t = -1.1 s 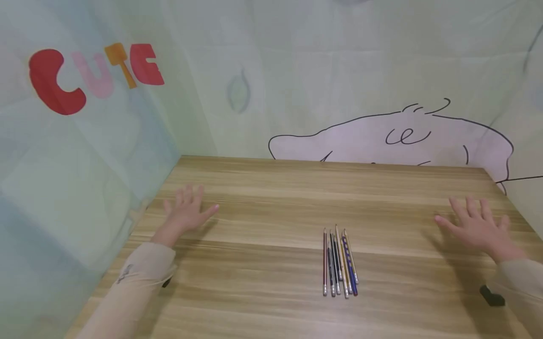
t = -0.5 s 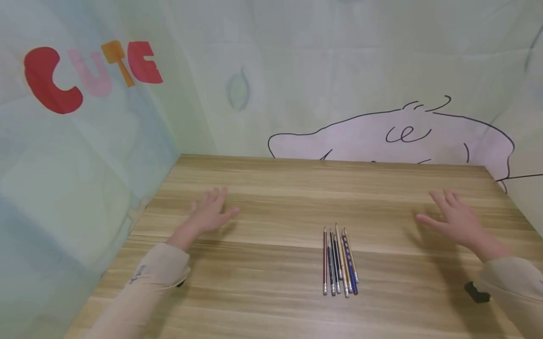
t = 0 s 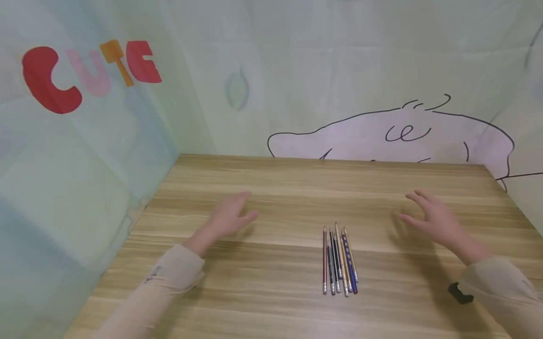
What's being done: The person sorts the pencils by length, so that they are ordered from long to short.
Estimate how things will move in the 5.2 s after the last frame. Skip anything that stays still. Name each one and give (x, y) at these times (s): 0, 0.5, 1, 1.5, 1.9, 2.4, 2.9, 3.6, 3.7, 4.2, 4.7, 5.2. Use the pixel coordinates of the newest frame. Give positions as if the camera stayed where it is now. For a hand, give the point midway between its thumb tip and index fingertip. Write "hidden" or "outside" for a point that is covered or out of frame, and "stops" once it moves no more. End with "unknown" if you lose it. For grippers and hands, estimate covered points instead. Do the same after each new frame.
left hand: (244, 202) (265, 212) (285, 225) (300, 237) (307, 244) (322, 253) (328, 253) stops
right hand: (390, 205) (375, 211) (363, 221) (350, 229) (344, 236) (335, 245) stops

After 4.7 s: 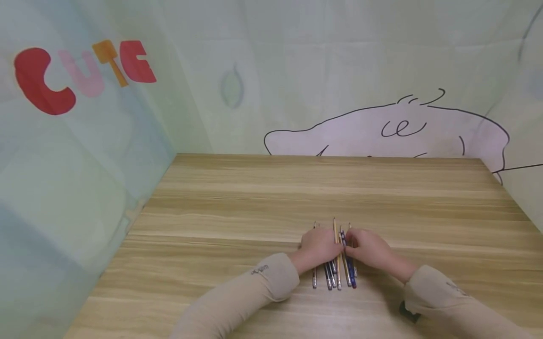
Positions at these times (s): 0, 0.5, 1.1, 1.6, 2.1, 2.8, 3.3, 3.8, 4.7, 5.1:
long yellow pencil: (337, 254) (337, 254) (334, 255) (333, 253) (333, 252) (331, 249) (329, 245) (329, 229) (308, 198) (294, 195)
blue patterned pencil: (348, 257) (348, 257) (349, 258) (349, 258) (350, 257) (350, 257) (354, 253) (357, 237) (347, 210) (335, 204)
left hand: (327, 246) (325, 246) (325, 247) (322, 246) (321, 245) (322, 246) (322, 240) (323, 223) (298, 195) (283, 190)
right hand: (333, 245) (335, 245) (334, 247) (333, 246) (334, 247) (334, 247) (336, 243) (341, 228) (332, 201) (322, 195)

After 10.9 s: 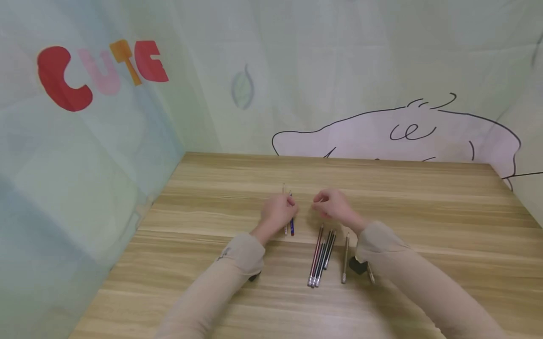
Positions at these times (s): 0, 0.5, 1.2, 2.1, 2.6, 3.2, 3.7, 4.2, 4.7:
dark red pencil: (315, 255) (315, 255) (315, 255) (316, 251) (317, 252) (318, 253) (318, 250) (322, 233) (324, 215)
short yellow pencil: (371, 273) (371, 273) (371, 273) (365, 254) (365, 254) (368, 254) (368, 253) (358, 233) (349, 220)
left hand: (286, 207) (297, 222) (304, 242) (306, 247) (307, 247) (306, 248) (305, 244) (309, 224) (312, 209)
right hand: (302, 204) (321, 211) (344, 226) (349, 244) (347, 245) (347, 246) (346, 244) (342, 223) (335, 211)

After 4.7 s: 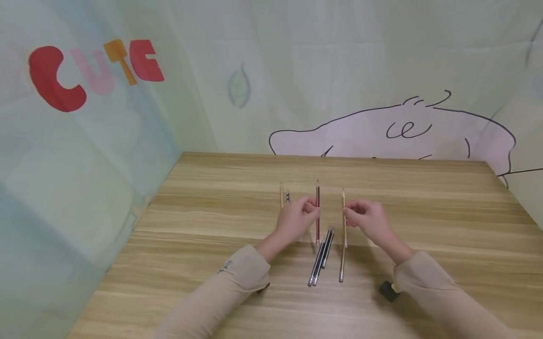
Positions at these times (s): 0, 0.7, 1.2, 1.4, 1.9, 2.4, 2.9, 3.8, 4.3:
dark red pencil: (318, 213) (321, 206) (318, 204) (315, 202) (303, 201) (291, 202) (287, 205) stops
short yellow pencil: (344, 218) (337, 212) (331, 211) (329, 210) (321, 206) (316, 205) (313, 208) (311, 211) (308, 211)
left hand: (309, 208) (311, 202) (308, 199) (305, 198) (293, 193) (281, 194) (278, 200) (277, 203) (276, 204)
right hand: (332, 210) (326, 206) (320, 206) (318, 203) (310, 199) (305, 197) (302, 200) (299, 202) (296, 204)

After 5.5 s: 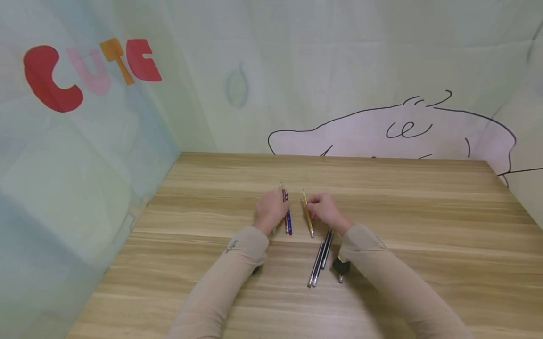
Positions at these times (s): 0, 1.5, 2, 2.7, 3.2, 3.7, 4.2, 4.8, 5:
short yellow pencil: (307, 213) (297, 213) (292, 214) stops
left hand: (275, 206) (268, 209) (268, 209) (269, 208) (272, 207) (276, 202) (286, 209) (310, 236) (313, 244)
right hand: (295, 206) (284, 206) (283, 208) (282, 210) (294, 209) (310, 209) (328, 216) (332, 233) (332, 238)

